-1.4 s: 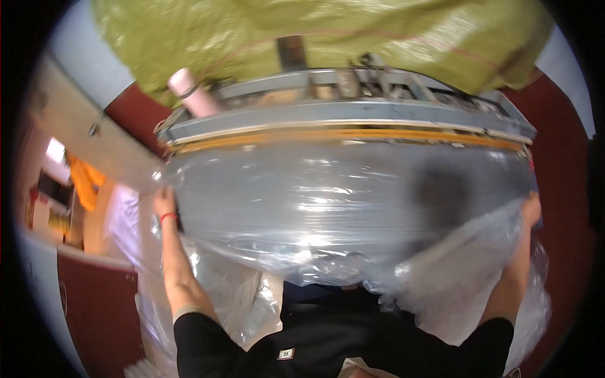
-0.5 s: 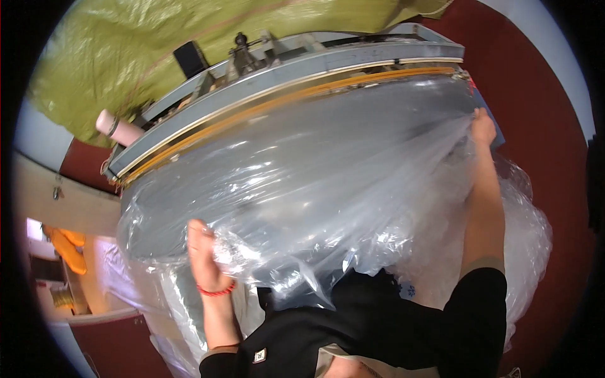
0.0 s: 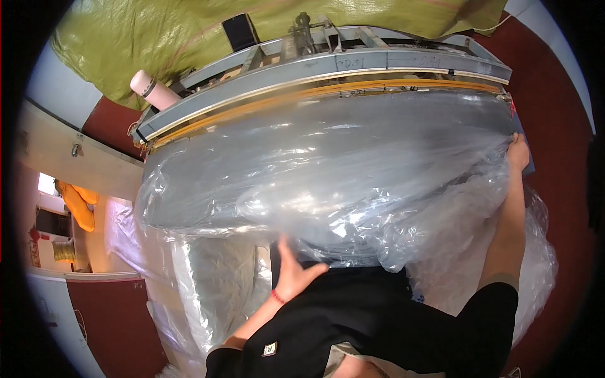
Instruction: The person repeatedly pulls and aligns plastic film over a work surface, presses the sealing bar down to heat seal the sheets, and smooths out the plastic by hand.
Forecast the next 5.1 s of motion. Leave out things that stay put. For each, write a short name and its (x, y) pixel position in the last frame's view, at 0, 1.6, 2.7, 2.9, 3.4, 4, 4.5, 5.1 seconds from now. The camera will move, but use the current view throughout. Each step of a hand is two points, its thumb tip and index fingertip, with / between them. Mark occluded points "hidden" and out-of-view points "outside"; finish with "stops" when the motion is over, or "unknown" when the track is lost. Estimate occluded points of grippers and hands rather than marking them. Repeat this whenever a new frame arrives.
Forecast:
clear plastic sheet: (331, 194) (334, 189) (333, 165) (324, 170) (296, 177) (363, 193) (354, 200) (350, 203)
left hand: (324, 265)/(289, 234) (239, 144)/(233, 144) (184, 130)/(185, 137) (178, 135)/(177, 138) (163, 166)/(159, 165) (231, 212)/(210, 184) (219, 223)/(220, 220) (215, 222)/(216, 215)
right hand: (516, 133)/(518, 139) (542, 152)/(539, 148) (480, 88)/(481, 91) (487, 92)/(488, 92) (321, 85)/(321, 77) (494, 134)/(499, 141) (499, 133)/(504, 140) (499, 133)/(504, 140)

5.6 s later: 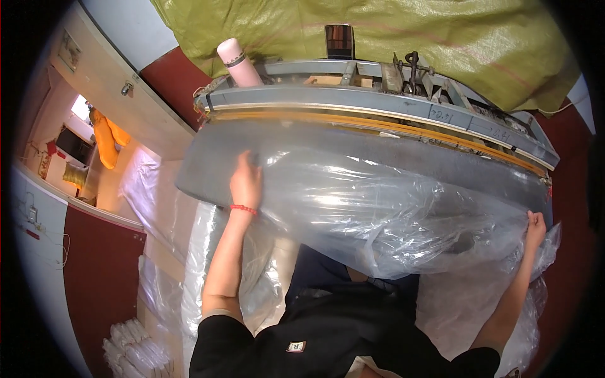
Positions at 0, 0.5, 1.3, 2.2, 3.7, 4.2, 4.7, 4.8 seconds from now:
clear plastic sheet: (388, 215) (386, 218) (407, 192) (415, 198) hidden (472, 359) hidden hidden
clear plastic sheet: hidden hidden hidden hidden hidden hidden (166, 234) (183, 233)
left hand: (260, 170)/(249, 153) (265, 148)/(260, 139) (245, 115)/(246, 121) (225, 133)/(221, 130) (372, 262)/(381, 255) (289, 232)/(294, 223) (198, 222)/(196, 218) (204, 229)/(202, 225)
right hand: (532, 212)/(534, 219) (533, 210)/(534, 219) (523, 162)/(523, 167) (559, 234)/(561, 231) unknown

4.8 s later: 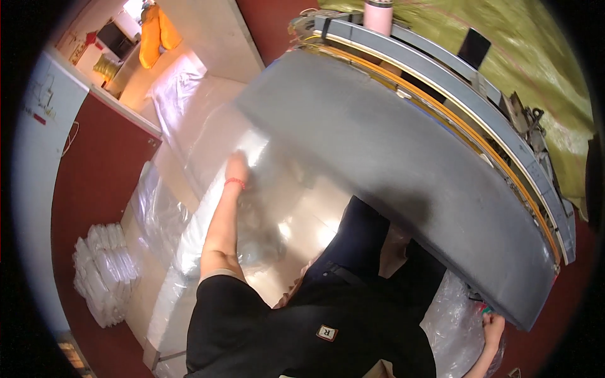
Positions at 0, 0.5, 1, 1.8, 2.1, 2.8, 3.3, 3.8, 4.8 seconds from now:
clear plastic sheet: (217, 156) (219, 160) (258, 189) (404, 273) (431, 209) (406, 214) (478, 231) (453, 228) (274, 185)
left hand: (244, 160)/(244, 154) (180, 185)/(179, 186) (416, 257)/(417, 254) (323, 214)/(330, 208) outside (345, 108)/(340, 88) (330, 96)/(322, 76) (286, 80)/(282, 65) (171, 279)/(172, 283)
right hand: (486, 318)/(490, 319) (447, 288)/(453, 272) (392, 275)/(393, 243) unknown

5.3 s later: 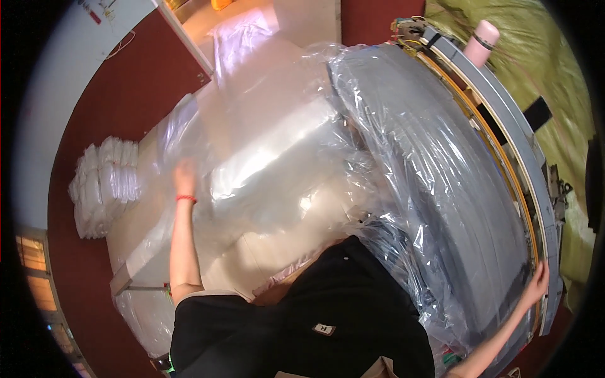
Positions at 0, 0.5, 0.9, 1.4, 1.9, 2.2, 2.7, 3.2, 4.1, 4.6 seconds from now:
clear plastic sheet: (331, 161) (462, 212) (473, 265) (468, 296) (477, 298) (475, 292) (474, 283) (468, 224) (430, 232) (436, 237)
left hand: (190, 163)/(192, 162) (517, 151)/(513, 152) (463, 192)/(477, 173) (469, 200)/(470, 201) (471, 204)/(470, 205) (470, 206)/(470, 205) (442, 215)/(447, 215) outside (427, 121)/(430, 111) (436, 116)/(434, 112)
right hand: (542, 266)/(546, 261) (436, 257)/(433, 229) (507, 352)/(509, 350) (499, 356)/(497, 356) (517, 338)/(513, 345) (518, 329)/(515, 338) (515, 332)/(515, 335) (512, 342)/(511, 343) (504, 359)/(503, 359) (495, 375)/(495, 373)

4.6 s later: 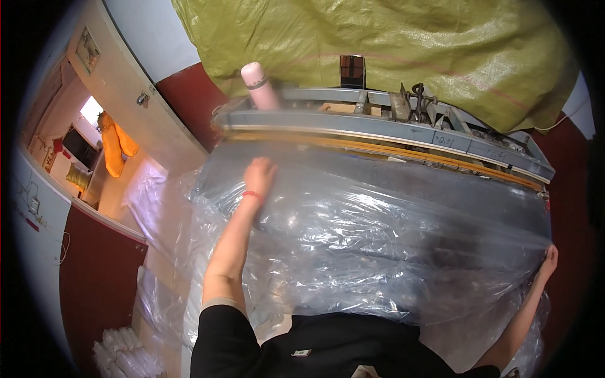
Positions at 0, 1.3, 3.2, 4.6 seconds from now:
clear plastic sheet: (354, 246) (395, 225) (341, 262) (413, 254)
left hand: (275, 168)/(272, 166) (254, 138)/(252, 140) (161, 160)/(159, 155) (456, 301)/(463, 300)
right hand: (552, 247)/(551, 245) (534, 188)/(536, 191) (566, 256)/(565, 259) (546, 231)/(545, 236)

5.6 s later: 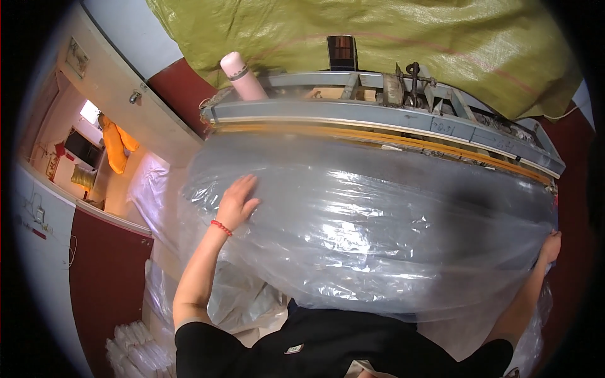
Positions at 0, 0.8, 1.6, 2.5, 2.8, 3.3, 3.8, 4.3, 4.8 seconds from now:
clear plastic sheet: (359, 241) (366, 246) (392, 220) (336, 233) (352, 248) (365, 288) (388, 260) (394, 267) (394, 265)
left hand: (257, 201)/(255, 179) (277, 167)/(272, 166) (233, 127)/(232, 134) (187, 171)/(185, 169) (247, 242)/(251, 240) (196, 225)/(199, 221) (224, 160)/(219, 151) (332, 160)/(336, 157) (412, 279)/(437, 273)
right hand: (555, 229)/(557, 233) (573, 265)/(569, 261) (539, 176)/(541, 183) (319, 168)/(327, 152) (422, 168)/(422, 170) (566, 278)/(565, 283) (556, 244)/(557, 247) (556, 246)/(556, 246) (557, 240)/(557, 241)

